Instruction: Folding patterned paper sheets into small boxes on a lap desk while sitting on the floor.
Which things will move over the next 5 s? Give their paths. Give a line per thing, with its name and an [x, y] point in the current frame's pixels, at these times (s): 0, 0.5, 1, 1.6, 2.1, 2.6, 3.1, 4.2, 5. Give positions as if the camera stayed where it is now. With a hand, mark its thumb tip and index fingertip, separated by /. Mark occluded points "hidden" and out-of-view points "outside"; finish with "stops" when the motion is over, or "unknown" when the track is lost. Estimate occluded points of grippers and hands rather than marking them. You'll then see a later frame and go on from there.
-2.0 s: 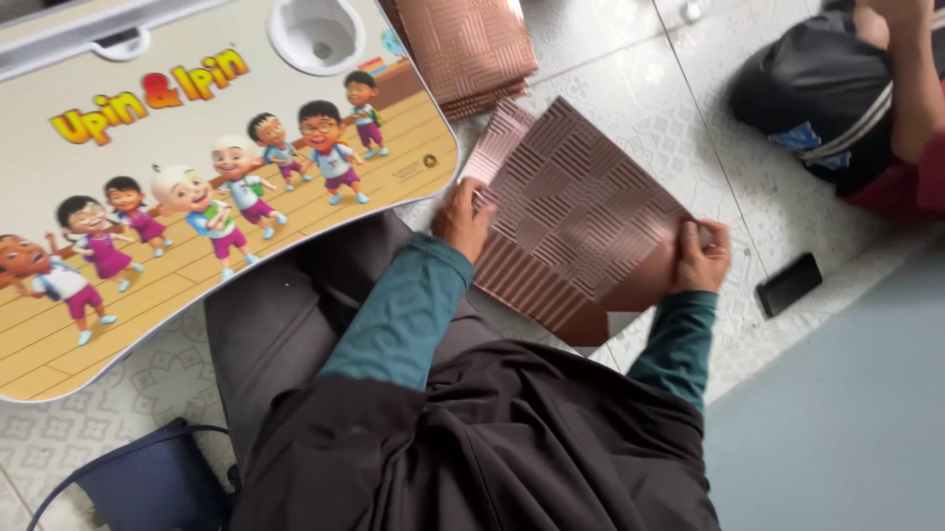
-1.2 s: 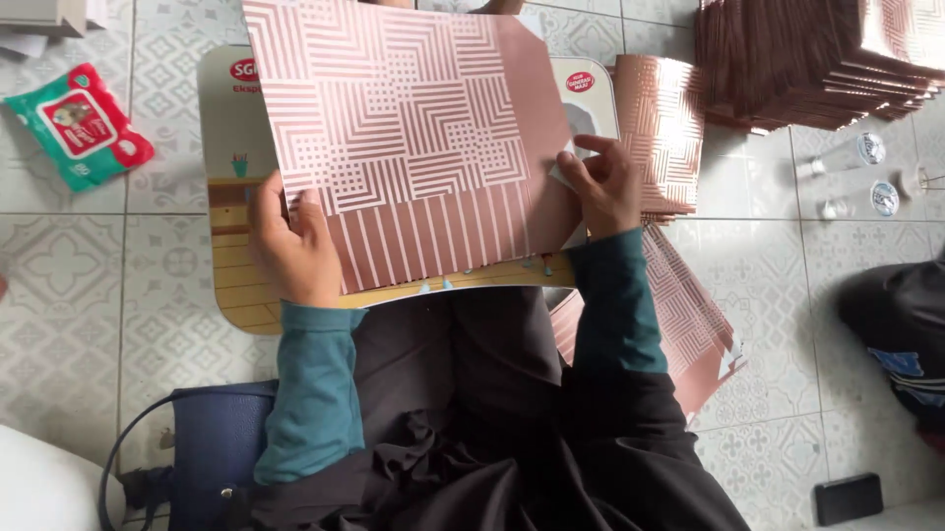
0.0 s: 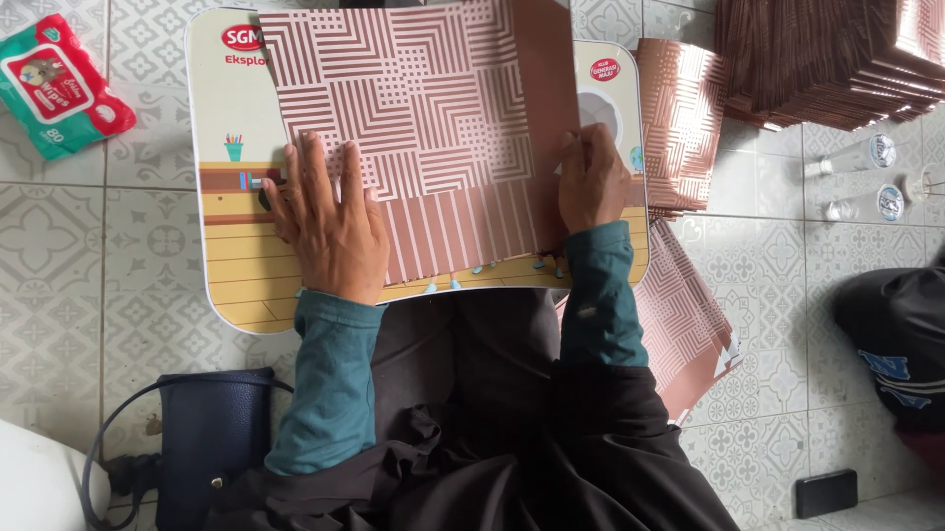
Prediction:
rose-gold patterned paper sheet: [425, 133] [452, 130] [462, 114] [472, 51] [452, 137] [445, 157] [443, 164] [443, 163] [446, 156]
left hand: [367, 191]/[349, 148] [336, 180]/[310, 147] [332, 148]/[331, 154] [302, 142]/[303, 159] [437, 235]/[441, 190] [445, 247]/[440, 200] [439, 246]/[436, 198] [327, 268]/[326, 213] [305, 264]/[325, 220]
right hand: [575, 134]/[573, 141] [613, 131]/[606, 135] [625, 124]/[615, 140] [641, 108]/[646, 69] [577, 203]/[620, 168] [498, 261]/[492, 244] [452, 284]/[452, 257] [574, 268]/[568, 246] [399, 301]/[386, 259]

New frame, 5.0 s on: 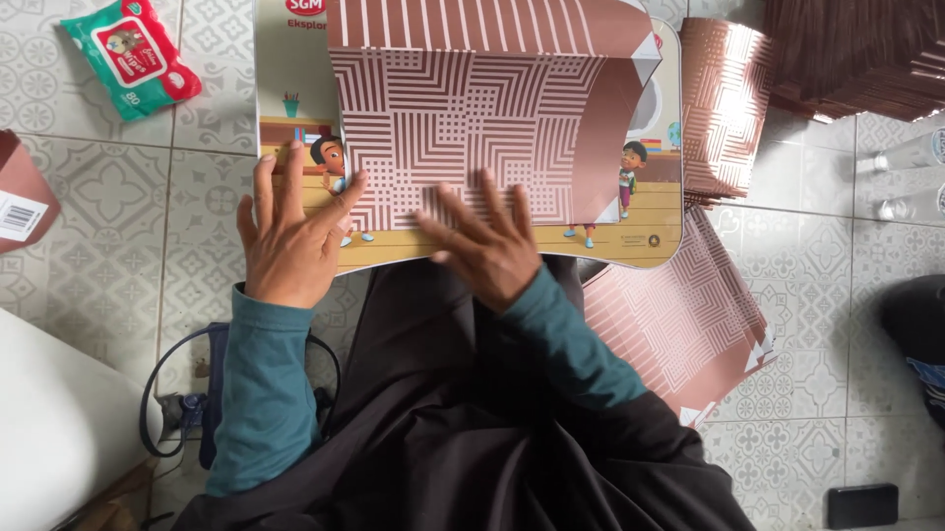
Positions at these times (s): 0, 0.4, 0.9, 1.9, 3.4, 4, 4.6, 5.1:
rose-gold patterned paper sheet: [480, 118] [470, 124] [462, 166] [451, 164] [454, 173] [451, 174] [463, 157] [433, 221]
left hand: [343, 217]/[363, 175] [396, 199]/[412, 159] [521, 225]/[514, 168] [502, 236]/[492, 187] [391, 276]/[415, 268] [355, 287]/[367, 283] [356, 239]/[284, 191] [393, 258]/[330, 215]
right hand: [428, 258]/[417, 216] [487, 254]/[492, 211] [494, 290]/[486, 272] [418, 82]/[418, 38] [554, 94]/[566, 51] [556, 92]/[570, 49] [496, 267]/[470, 227] [505, 189]/[533, 159]

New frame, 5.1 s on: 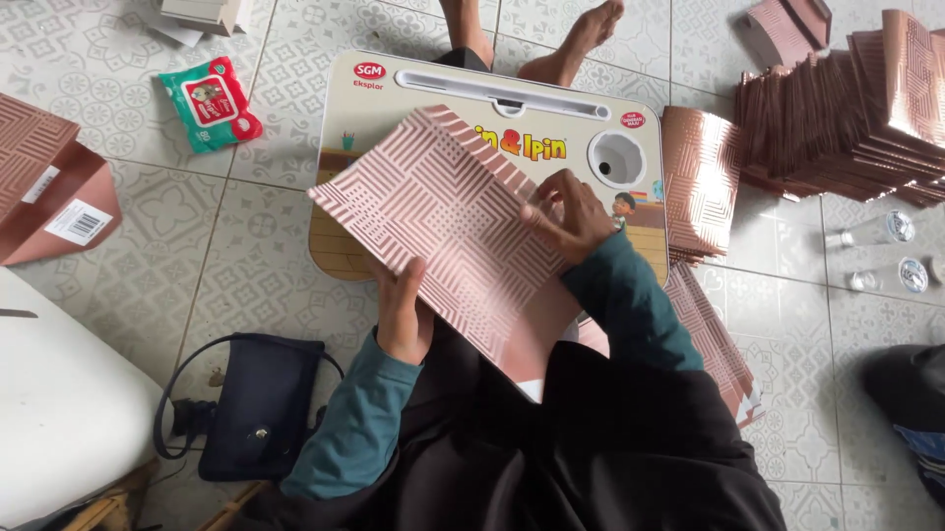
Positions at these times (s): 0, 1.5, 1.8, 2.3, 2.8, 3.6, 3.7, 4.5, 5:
rose-gold patterned paper sheet: [455, 236] [471, 166] [482, 158] [489, 160] [483, 153] [501, 141] [501, 140] [502, 139] [505, 146]
left hand: [422, 258]/[370, 225] [449, 177]/[439, 215] [468, 171]/[433, 168] [475, 181]/[490, 189] [449, 207]/[469, 210] [394, 165]/[406, 151] [397, 161]/[406, 152] [395, 168]/[407, 158] [437, 198]/[410, 158]
right hand: [517, 215]/[541, 195] [515, 146]/[525, 131] [537, 128]/[543, 139] [529, 133]/[536, 127] [543, 127]/[547, 90] [502, 223]/[479, 205] [504, 224]/[479, 203] [492, 229]/[476, 210] [492, 233]/[478, 215]

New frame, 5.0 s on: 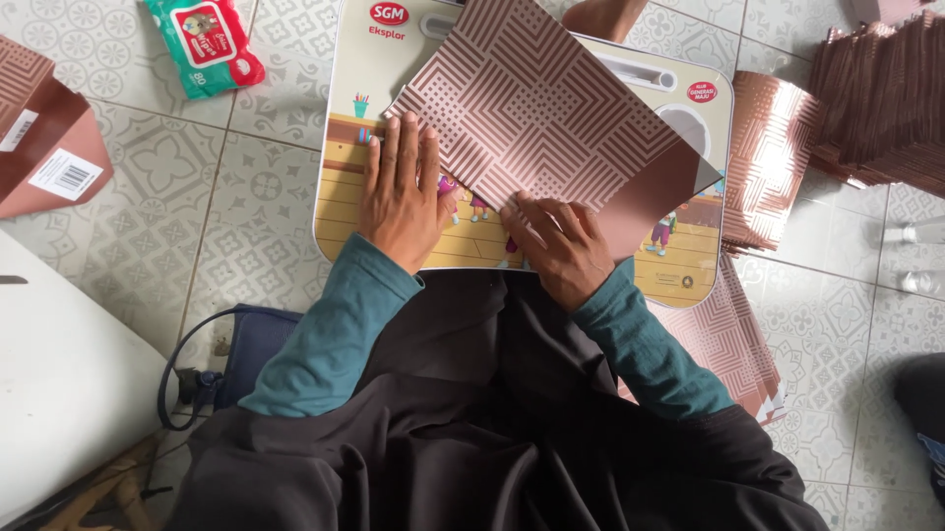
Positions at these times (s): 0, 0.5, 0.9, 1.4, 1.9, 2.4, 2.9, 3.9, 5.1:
rose-gold patterned paper sheet: [546, 130] [546, 126] [552, 121] [546, 134] [548, 153] [552, 150] [548, 163] [507, 169] [493, 182]
left hand: [460, 183]/[431, 134] [476, 182]/[439, 124] [470, 183]/[449, 124] [469, 178]/[445, 126] [467, 176]/[446, 124] [508, 179]/[505, 131] [485, 164]/[473, 111] [543, 203]/[521, 148] [522, 221]/[492, 165]
right hand: [522, 235]/[506, 213] [517, 229]/[508, 205] [491, 177]/[474, 148] [549, 233]/[540, 207] [581, 281]/[589, 253] [608, 287]/[588, 257] [609, 301]/[583, 277] [541, 122]/[548, 100] [455, 108]/[438, 73]

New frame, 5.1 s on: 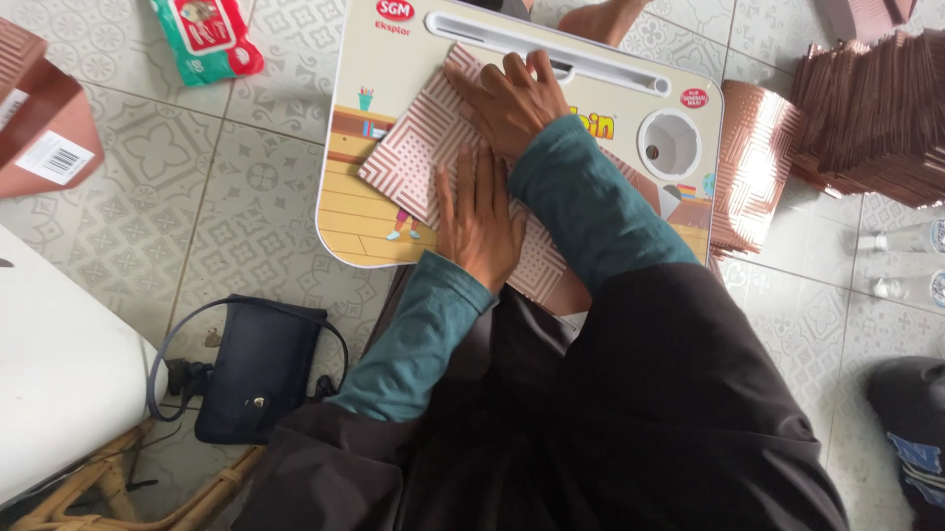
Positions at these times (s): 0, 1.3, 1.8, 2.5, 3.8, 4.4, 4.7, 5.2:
rose-gold patterned paper sheet: [499, 174] [513, 181] [514, 181] [527, 170] [698, 438] [650, 403] [631, 379] [630, 378]
left hand: [527, 213]/[499, 157] [521, 204]/[505, 153] [521, 206]/[505, 156] [545, 268]/[572, 248] outside [593, 425]/[606, 449] [545, 480]/[589, 429] [550, 472]/[577, 433]
right hand: [464, 100]/[448, 65] [615, 236]/[611, 208] [646, 267]/[641, 239] [661, 246]/[681, 205] [653, 503]/[656, 458] [685, 440]/[669, 372] [597, 507]/[635, 407] [593, 474]/[606, 419]

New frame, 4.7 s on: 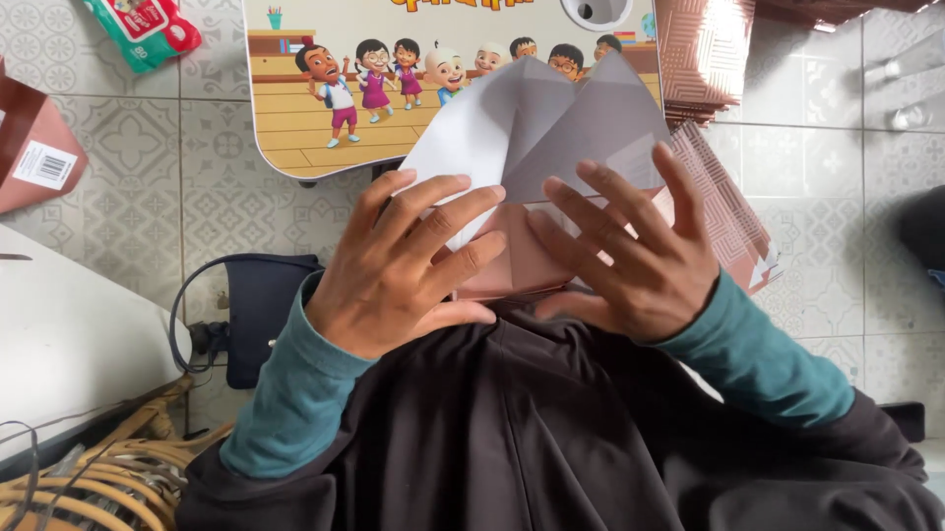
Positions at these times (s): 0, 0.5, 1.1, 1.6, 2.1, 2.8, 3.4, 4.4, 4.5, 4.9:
rose-gold patterned paper sheet: [529, 192] [534, 196] [542, 195] [547, 172] [590, 182] [545, 203] [547, 206] [535, 270] [543, 280] [544, 316]
left hand: [489, 321]/[490, 240] [489, 311]/[488, 253] [495, 278]/[488, 259] [515, 255]/[511, 259] [548, 234]/[536, 265] [546, 266]/[533, 261] [536, 273]/[545, 272] [502, 259]/[486, 154] [495, 258]/[522, 218] [518, 265]/[552, 250]
right hand: [522, 319]/[531, 212] [520, 295]/[519, 240] [528, 282]/[521, 260] [521, 269]/[524, 275] [567, 264]/[571, 278] [572, 271]/[577, 242] [558, 286]/[572, 273] [567, 359]/[559, 343] [573, 377]/[553, 354] [575, 268]/[584, 222]

